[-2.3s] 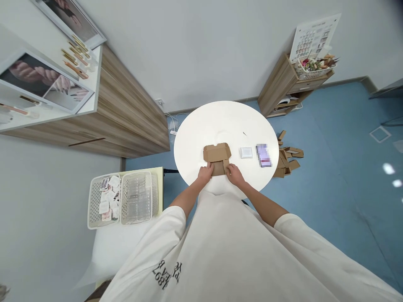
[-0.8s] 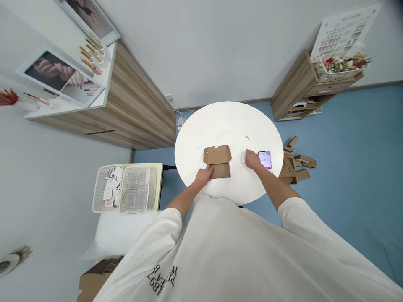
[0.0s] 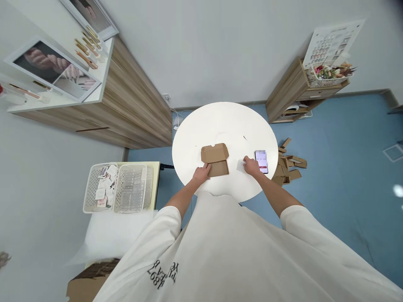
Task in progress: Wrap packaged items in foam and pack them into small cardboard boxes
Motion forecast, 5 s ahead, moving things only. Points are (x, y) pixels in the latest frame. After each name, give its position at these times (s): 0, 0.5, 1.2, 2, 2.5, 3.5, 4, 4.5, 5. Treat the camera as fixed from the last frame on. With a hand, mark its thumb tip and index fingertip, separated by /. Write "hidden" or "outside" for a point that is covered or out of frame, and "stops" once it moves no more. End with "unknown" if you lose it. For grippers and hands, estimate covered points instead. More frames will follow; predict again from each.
white foam-wrapped packet: (242, 166) (223, 165) (208, 172) (213, 169) (213, 169) hidden hidden hidden hidden
left hand: (209, 178)/(211, 166) (208, 178)/(210, 166) (206, 179)/(210, 165) (206, 158)/(206, 157) (198, 149)/(206, 153) (206, 175)/(208, 169) (208, 176)/(209, 165) (211, 165)/(207, 154) (208, 161)/(209, 156)
right hand: (245, 165)/(244, 162) (229, 164)/(230, 162) (217, 174)/(213, 169) (225, 156)/(225, 156) (235, 149)/(227, 150) (226, 174)/(225, 169) (228, 174)/(227, 165) (229, 165)/(230, 156) (229, 161)/(230, 157)

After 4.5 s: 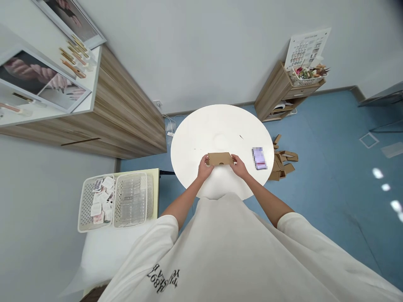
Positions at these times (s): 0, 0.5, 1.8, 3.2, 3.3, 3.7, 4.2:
small brown cardboard box: (220, 159) (221, 160) (219, 162) (218, 172) (219, 171) (217, 172) (223, 172)
left hand: (213, 165)/(208, 155) (209, 162)/(209, 157) (210, 165)/(211, 157) (206, 183)/(209, 178) (205, 183)/(208, 179) (206, 181)/(208, 175) (217, 179)/(215, 172)
right hand: (231, 164)/(231, 155) (231, 160)/(230, 156) (231, 164)/(229, 155) (228, 179)/(229, 175) (229, 181)/(229, 176) (229, 180)/(229, 175) (231, 178)/(232, 171)

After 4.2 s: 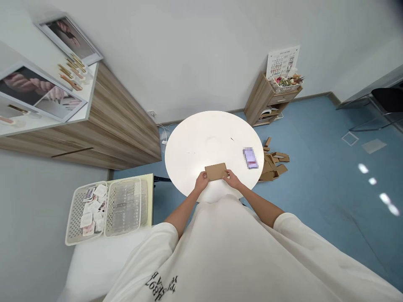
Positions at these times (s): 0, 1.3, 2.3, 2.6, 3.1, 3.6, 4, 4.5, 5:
small brown cardboard box: (216, 172) (292, 163) hidden hidden hidden hidden hidden hidden hidden
left hand: (210, 178)/(209, 173) (286, 164)/(285, 155) (252, 172)/(250, 163) (234, 177)/(232, 169) (208, 190)/(208, 182) (190, 190)/(190, 183) (173, 200)/(172, 193) (132, 209)/(133, 200) (125, 214)/(126, 202)
right hand: (224, 177)/(225, 170) (300, 165)/(299, 161) (265, 168)/(261, 164) (248, 172)/(245, 167) (225, 185)/(222, 180) (207, 180)/(204, 176) (187, 184)/(183, 181) (144, 195)/(142, 192) (130, 200)/(133, 198)

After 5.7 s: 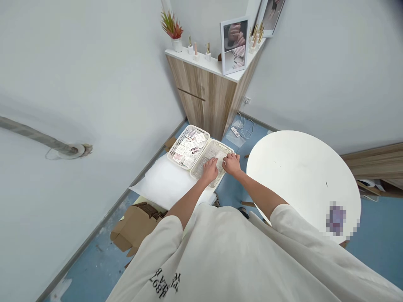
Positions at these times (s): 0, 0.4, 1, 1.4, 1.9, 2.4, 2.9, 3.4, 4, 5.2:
clear plastic hinged case: (220, 159) (229, 157) (272, 178) (292, 196) (294, 197) (293, 197) (292, 198) (293, 198) (292, 198) (288, 196)
left hand: (215, 168)/(218, 159) (226, 161)/(228, 151) (269, 183)/(274, 174) (294, 200)/(297, 192) (295, 205)/(298, 199) (297, 208)/(297, 202) (294, 207)/(295, 201) (296, 200)/(296, 196) (295, 198)/(294, 195) (285, 204)/(284, 196)
right hand: (224, 162)/(224, 161) (237, 159)/(236, 156) (284, 185)/(282, 179) (305, 204)/(302, 198) (303, 210)/(299, 202) (305, 205)/(298, 197) (297, 213)/(297, 203) (307, 207)/(301, 202) (307, 205)/(300, 203) (300, 211)/(295, 204)

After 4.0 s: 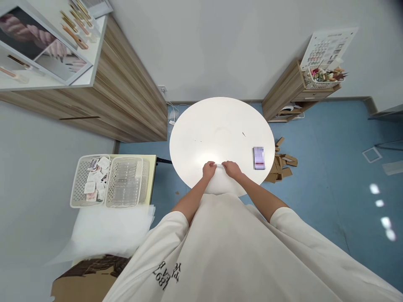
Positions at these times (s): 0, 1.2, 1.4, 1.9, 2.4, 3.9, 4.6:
card of dark press-on nails: hidden hidden hidden hidden hidden (96, 183) (87, 178)
left hand: (215, 166)/(215, 164) (213, 175)/(212, 168) (216, 174)/(214, 167) (199, 172)/(199, 166) (166, 182)/(165, 176) (100, 183)/(95, 178) (90, 178)/(89, 179)
right hand: (225, 166)/(222, 167) (226, 173)/(223, 169) (226, 172)/(223, 168) (217, 166)/(212, 163) (177, 174)/(172, 173) (116, 178)/(114, 178) (119, 179)/(116, 179)

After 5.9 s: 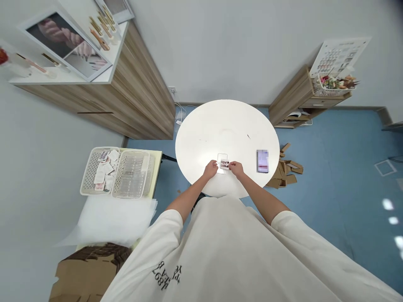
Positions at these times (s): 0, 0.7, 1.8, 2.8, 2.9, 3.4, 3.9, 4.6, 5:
clear plastic hinged case: (223, 162) (223, 162) (222, 162) (222, 164) (222, 164) (222, 165) (208, 163) (200, 160) (200, 160)
left hand: (218, 168)/(217, 162) (218, 171)/(216, 166) (219, 160)/(219, 153) (215, 173)/(220, 167) (214, 175)/(219, 168) (212, 180)/(220, 170) (200, 178)/(206, 167) (191, 177)/(197, 166) (194, 185)/(199, 174)
right hand: (228, 166)/(228, 166) (228, 171)/(226, 170) (228, 160)/(231, 153) (227, 175)/(224, 167) (227, 177)/(224, 168) (226, 179)/(224, 168) (213, 178)/(211, 167) (208, 176)/(209, 163) (215, 186)/(214, 175)

